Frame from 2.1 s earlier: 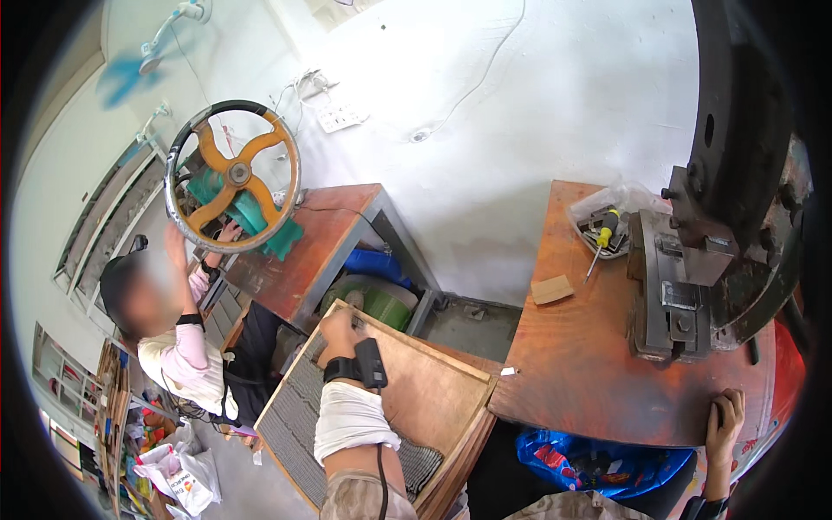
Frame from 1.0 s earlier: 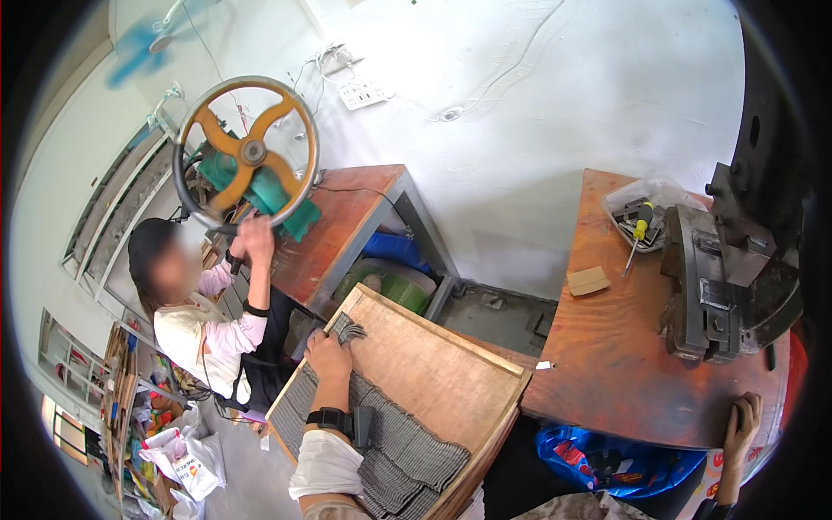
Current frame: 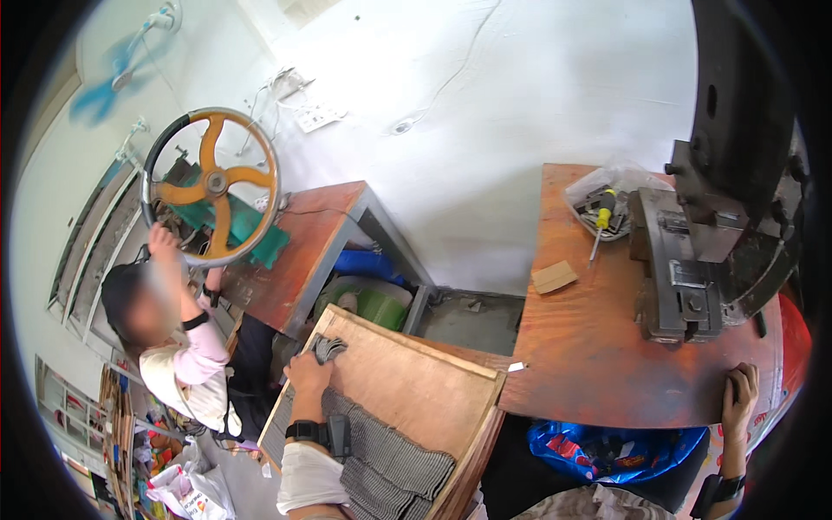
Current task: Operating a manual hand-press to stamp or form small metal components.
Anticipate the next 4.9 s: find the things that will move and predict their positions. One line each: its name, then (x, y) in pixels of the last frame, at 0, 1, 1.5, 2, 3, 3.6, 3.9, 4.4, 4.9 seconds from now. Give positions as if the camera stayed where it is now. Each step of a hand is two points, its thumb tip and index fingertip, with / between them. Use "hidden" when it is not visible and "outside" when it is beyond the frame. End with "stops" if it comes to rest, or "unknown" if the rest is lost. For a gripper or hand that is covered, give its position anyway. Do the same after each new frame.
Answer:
bundle of small metal strips: (328, 347) (647, 250) (665, 269) (660, 269) (674, 271) stops
left hand: (334, 365)/(317, 361) (652, 266)/(627, 259) (653, 261)/(654, 255) (636, 258)/(648, 235) (644, 263)/(657, 237) (645, 258)/(657, 229) (644, 258)/(654, 229) (650, 263)/(656, 233) (648, 266)/(654, 235)
right hand: (732, 383)/(734, 378) (719, 385)/(724, 378) (716, 388)/(721, 376) (693, 256)/(680, 229) (699, 287)/(704, 248) (677, 282)/(699, 235) stops

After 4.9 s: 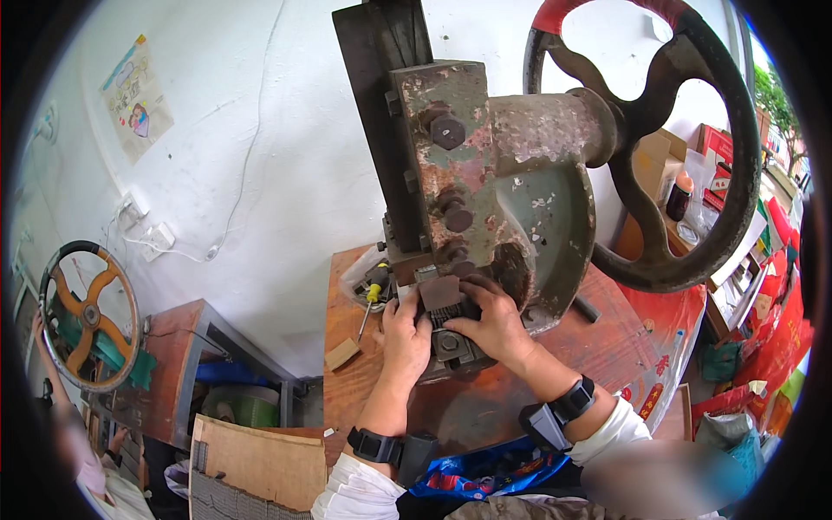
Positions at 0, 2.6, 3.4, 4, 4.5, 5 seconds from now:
bundle of small metal strips: (447, 312) (447, 323) (409, 307) (456, 414) (458, 404) (469, 484)
left hand: (424, 319)/(421, 291) (427, 325)/(431, 293) (414, 326)/(398, 313) (457, 433)/(433, 393) (466, 409)/(447, 398) (461, 468)/(483, 472)
right hand: (446, 328)/(457, 280) (706, 212)/(718, 192) unknown

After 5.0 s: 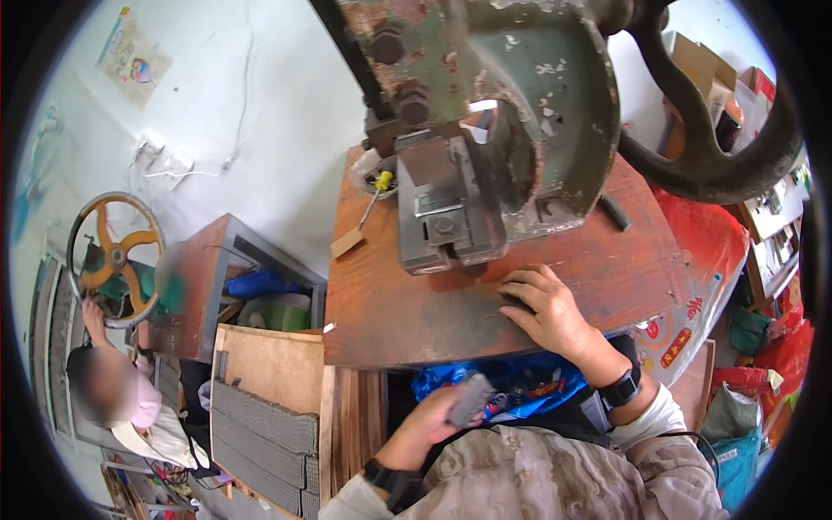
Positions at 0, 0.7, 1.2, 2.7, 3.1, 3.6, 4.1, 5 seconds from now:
left hand: (463, 379)/(487, 388) (236, 380)/(226, 374) (235, 367)/(230, 363) (231, 416)/(223, 411) (289, 435)/(276, 427) (325, 453)/(313, 443) (331, 449)/(321, 442) (301, 375)/(300, 373)
right hand: (510, 314)/(509, 289) (532, 307)/(529, 293) (544, 300)/(539, 289) (533, 304)/(528, 292) (418, 383)/(396, 380) (329, 425)/(322, 422) (328, 422)/(330, 421) (320, 367)/(314, 362)

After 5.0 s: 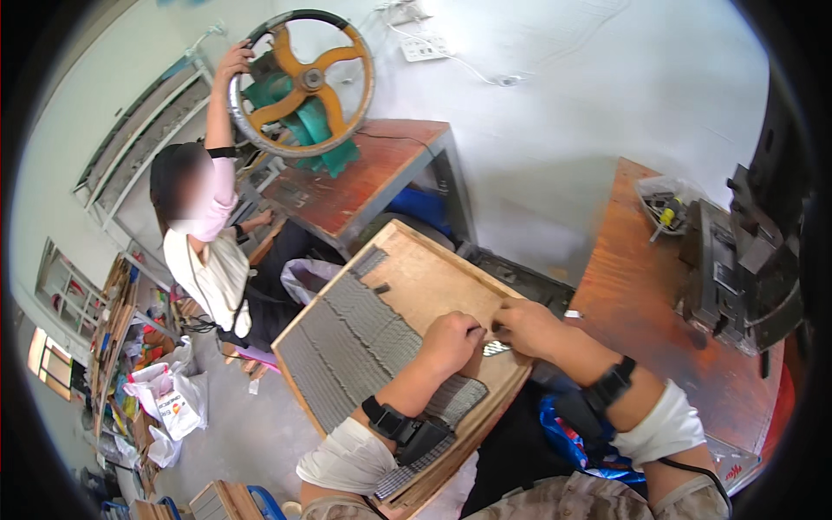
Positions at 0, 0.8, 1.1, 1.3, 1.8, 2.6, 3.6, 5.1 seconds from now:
bundle of small metal strips: hidden hidden hidden hidden (341, 290) (344, 287) (646, 349) (640, 352)
left hand: (470, 332)/(467, 329) (352, 290)/(343, 281) (343, 286)/(340, 280) (342, 292)/(339, 282) (340, 303)/(336, 284) (341, 302)/(342, 282) (624, 354)/(633, 333) (632, 367)/(636, 332)
right hand: (503, 338)/(498, 329) (583, 382)/(582, 373) (582, 382)/(582, 372) (581, 382)/(582, 373) (581, 383)/(582, 373) (581, 383)/(581, 373) (641, 380)/(669, 333) (648, 389)/(673, 342)

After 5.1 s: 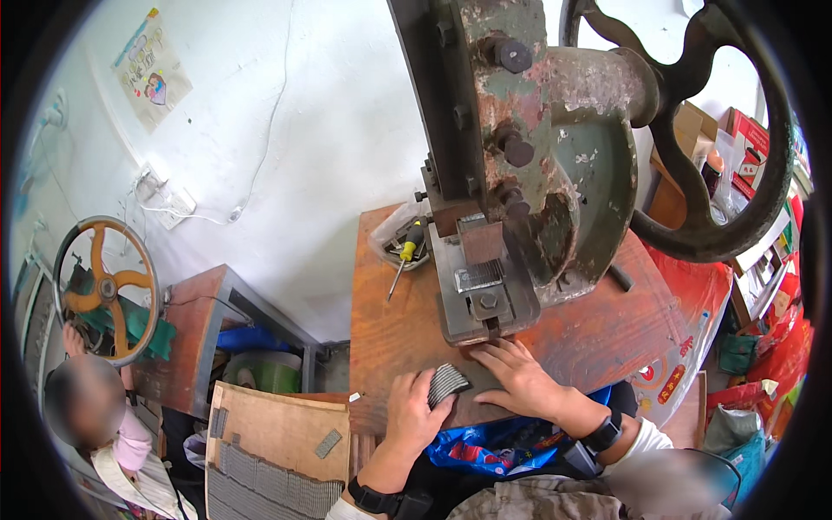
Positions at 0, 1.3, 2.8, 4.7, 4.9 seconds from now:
bundle of small metal strips: (446, 382) (476, 275) (482, 277) (423, 369) (467, 375)
left hand: (448, 397)/(430, 370) (451, 275)/(453, 253) (463, 283)/(464, 254) (429, 383)/(412, 360) (467, 399)/(449, 366)
right hand: (479, 403)/(475, 353) (492, 285)/(499, 254) unknown

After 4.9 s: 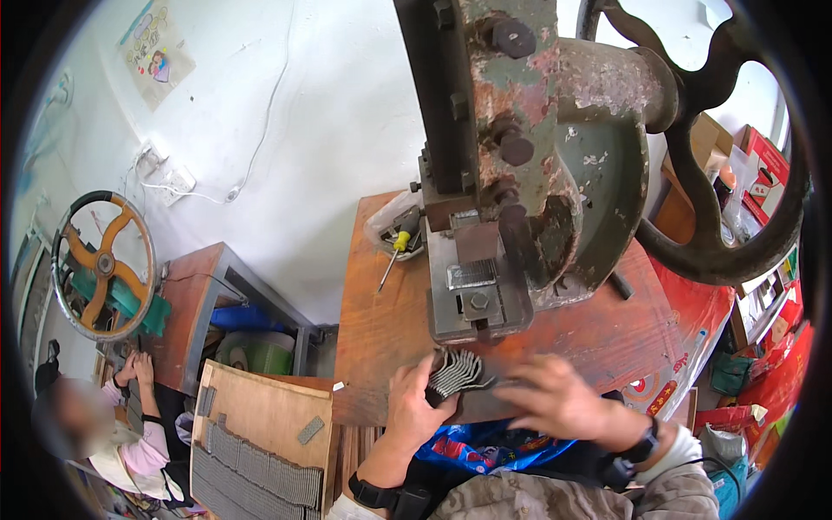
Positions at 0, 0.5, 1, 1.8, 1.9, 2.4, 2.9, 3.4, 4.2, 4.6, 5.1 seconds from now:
bundle of small metal strips: (454, 373) (450, 375) (451, 374) (434, 453) (463, 457) (207, 426) hidden hidden hidden hidden hidden
bundle of small metal strips: hidden hidden hidden hidden hidden hidden (218, 431) (218, 431) (388, 303) (464, 270) (464, 272)
left hand: (452, 398)/(436, 362) (449, 396)/(421, 352) (447, 393)/(421, 350) (406, 436)/(452, 437) (459, 438)/(486, 446) (213, 424)/(205, 421) (222, 442)/(213, 429) (221, 444)/(210, 426) (381, 314)/(370, 303) (471, 259)/(456, 245) (443, 266)/(446, 241)
right hand: (527, 424)/(512, 390) (459, 431)/(442, 378) (465, 437)/(450, 387) (517, 400)/(520, 377) (519, 399)/(523, 377) (535, 386)/(534, 374) (542, 377)/(543, 370) (543, 375)/(544, 369) (517, 387)/(518, 378) (510, 397)/(511, 384) (494, 304)/(509, 272)

